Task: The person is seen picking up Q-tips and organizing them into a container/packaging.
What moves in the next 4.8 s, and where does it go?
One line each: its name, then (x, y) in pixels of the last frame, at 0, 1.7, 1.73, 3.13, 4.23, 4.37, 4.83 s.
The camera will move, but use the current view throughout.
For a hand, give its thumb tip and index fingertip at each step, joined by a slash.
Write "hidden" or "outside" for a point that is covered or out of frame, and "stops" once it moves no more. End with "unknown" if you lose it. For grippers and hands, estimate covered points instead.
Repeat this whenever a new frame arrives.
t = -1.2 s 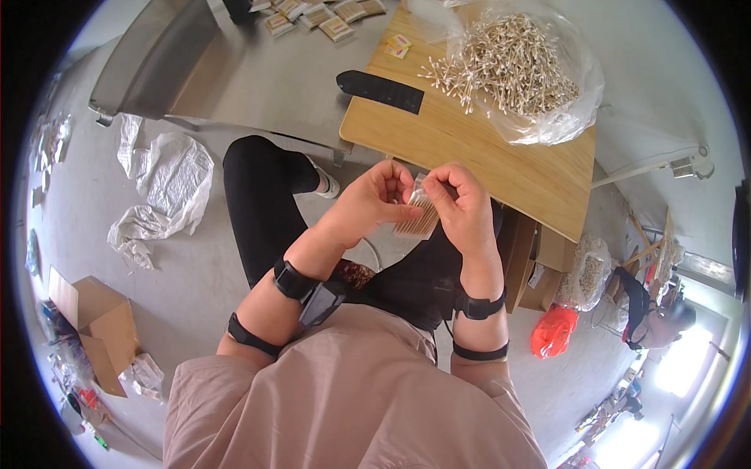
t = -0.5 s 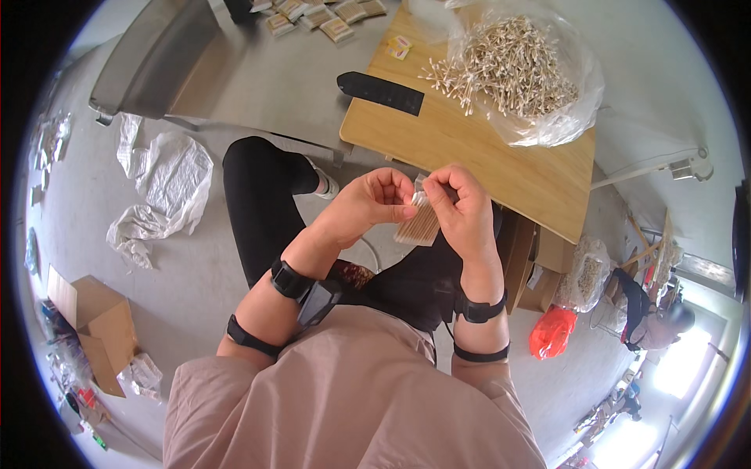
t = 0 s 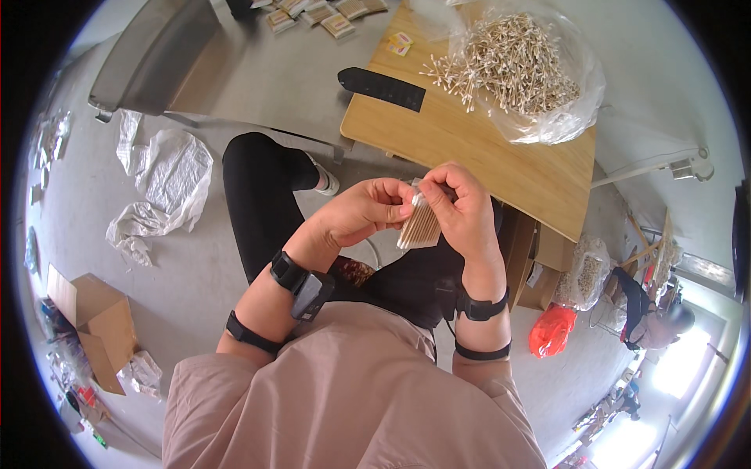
clear packet filled with cotton swabs: (420, 222) (421, 205) (421, 205) (427, 205) (404, 129) stops
left hand: (410, 206)/(414, 202) (415, 200)/(410, 189) (415, 201)/(410, 190) (421, 193)/(414, 187) (408, 126)/(413, 124) (407, 128)/(410, 124) (402, 129)/(403, 124)
right hand: (423, 186)/(430, 185) (427, 172)/(440, 174) (428, 172)/(441, 173) (435, 171)/(445, 172) (415, 125)/(415, 127) (411, 126)/(412, 128) (409, 130)/(412, 131)

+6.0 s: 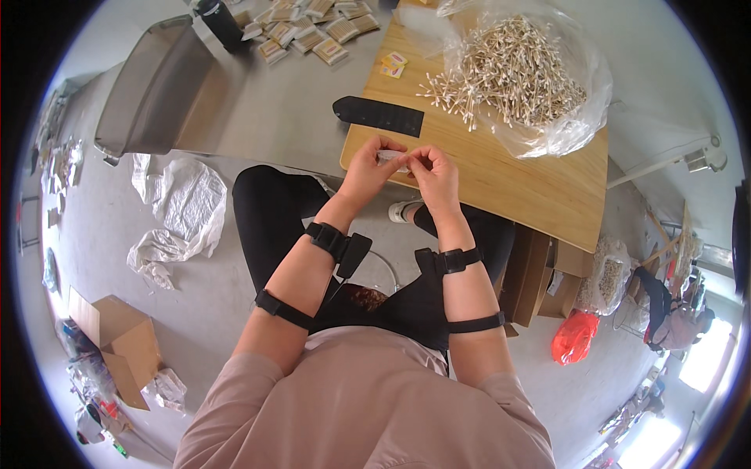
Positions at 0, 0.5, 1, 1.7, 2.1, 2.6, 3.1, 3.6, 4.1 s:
clear packet filled with cotton swabs: (397, 162) (399, 163) (398, 163) (408, 235) (396, 288) (390, 290) (375, 260) (281, 22) hidden
left hand: (403, 157)/(399, 153) (406, 157)/(403, 154) (394, 147)/(395, 146) (405, 203)/(398, 204) (388, 273)/(383, 270) (385, 277)/(380, 276) (387, 278)/(391, 255) (275, 32)/(251, 21) (404, 75)/(403, 70)
right hand: (407, 156)/(409, 159) (413, 157)/(416, 157) (416, 153)/(419, 155) (429, 212)/(434, 214) (414, 277)/(428, 282) (404, 284)/(417, 286) (389, 257)/(398, 258) (419, 171)/(421, 178) (435, 140)/(438, 142)

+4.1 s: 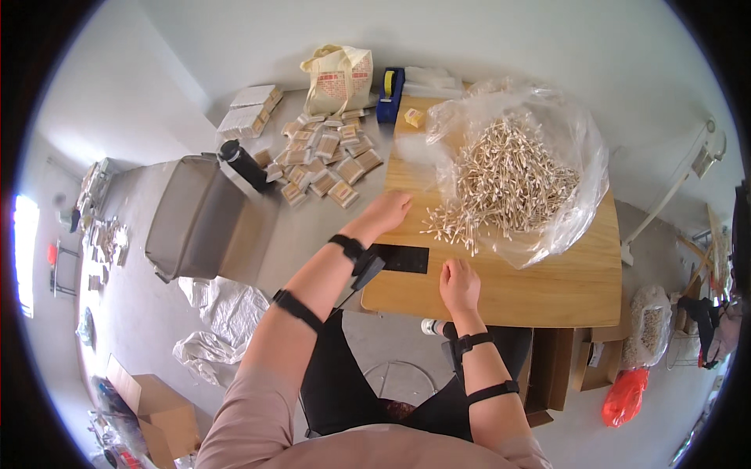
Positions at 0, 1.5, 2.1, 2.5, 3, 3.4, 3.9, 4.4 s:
small empty clear plastic bag: hidden (395, 318) (403, 346) (403, 344) (407, 343) (400, 343) (392, 338) (346, 262)
left hand: (410, 208)/(409, 201) (395, 324)/(394, 319) (394, 338)/(398, 347) (408, 350)/(407, 353) (408, 355)/(404, 357) (402, 362)/(402, 352) (400, 346)/(397, 324) (346, 269)/(343, 252)
right hand: (445, 266)/(447, 267) (412, 322)/(411, 317) (410, 355)/(410, 352) (410, 361)/(409, 346) (422, 357)/(417, 354) (418, 357)/(408, 343) (401, 347)/(392, 333) (457, 270)/(457, 262)

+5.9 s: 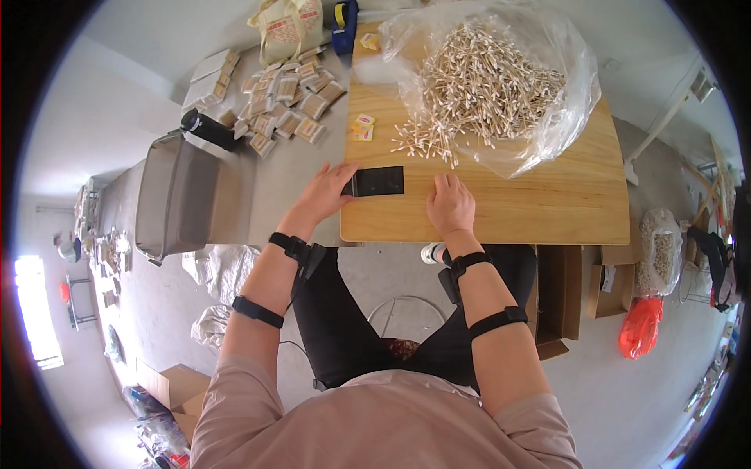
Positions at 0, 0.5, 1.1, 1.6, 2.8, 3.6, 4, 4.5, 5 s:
wooden cotton swab: hidden hidden hidden hidden (443, 180) (439, 179) (441, 179) (420, 181) (441, 169)
left hand: (349, 199)/(360, 163) (363, 199)/(369, 164) (412, 201)/(401, 171) (405, 196)/(394, 173) (404, 198)/(401, 192) (399, 196)/(396, 189) stops
right hand: (434, 190)/(439, 186) (436, 191)/(439, 186) (441, 189)/(443, 183) (420, 154)/(420, 142) (446, 183)/(447, 178) (448, 205)/(451, 203) (446, 187)/(442, 184) (423, 183)/(418, 181) (441, 170)/(443, 168)

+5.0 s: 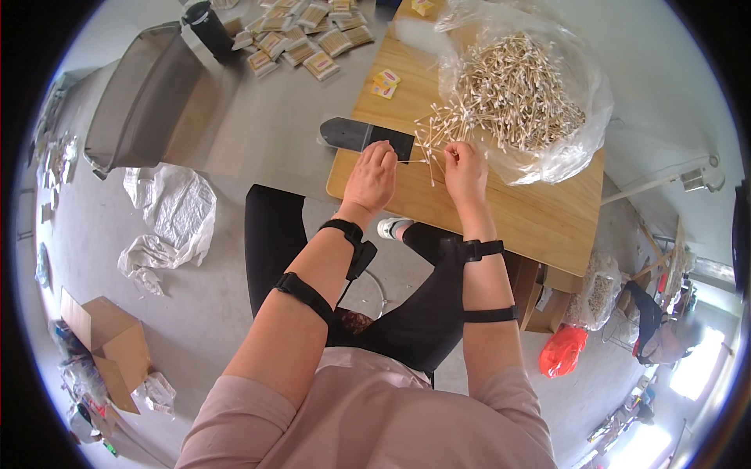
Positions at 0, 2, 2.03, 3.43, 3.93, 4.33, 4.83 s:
wooden cotton swab: (446, 152) (459, 170) (457, 171) (443, 223) (417, 240) (428, 238) (421, 238)
wooden cotton swab: (406, 162) (418, 172) (421, 177) (413, 256) (400, 266) (408, 260) (410, 263)
left hand: (394, 165)/(394, 157) (411, 177)/(409, 171) (417, 184)/(415, 177) (377, 260)/(380, 256) (369, 264)/(376, 259) (377, 254)/(387, 244) (381, 254)/(387, 252)
right hand: (446, 153)/(449, 153) (453, 172)/(453, 174) (453, 178)/(452, 180) (421, 258)/(427, 247) (415, 271)/(417, 266) (416, 274)/(414, 270) (413, 277)/(410, 274)

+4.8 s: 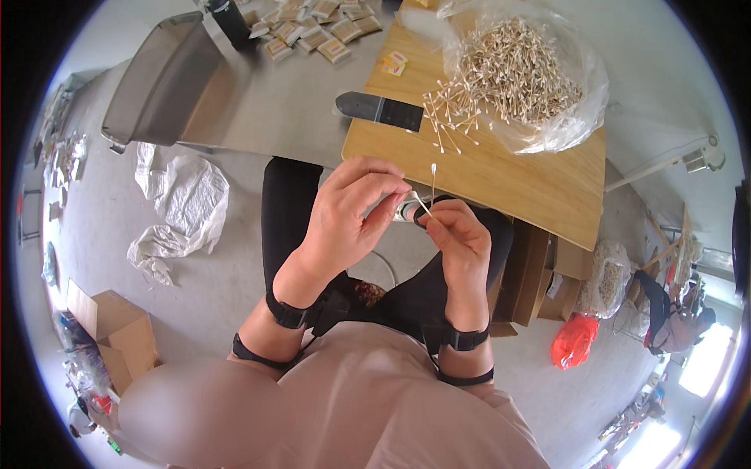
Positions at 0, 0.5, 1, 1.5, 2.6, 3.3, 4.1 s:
wooden cotton swab: (424, 206) (423, 208) (422, 207) (424, 206) (445, 217) (450, 226) (460, 199)
left hand: (397, 195)/(403, 188) (398, 199)/(402, 189) (400, 199)/(400, 189) (406, 196)/(404, 188) (430, 215)/(433, 199) (445, 228)/(444, 220) (397, 187)/(400, 207)
right hand: (427, 224)/(424, 222) (426, 226)/(423, 223) (427, 226)/(422, 224) (425, 224)/(419, 223) (439, 229)/(436, 224) (433, 232)/(431, 226) (459, 217)/(445, 225)

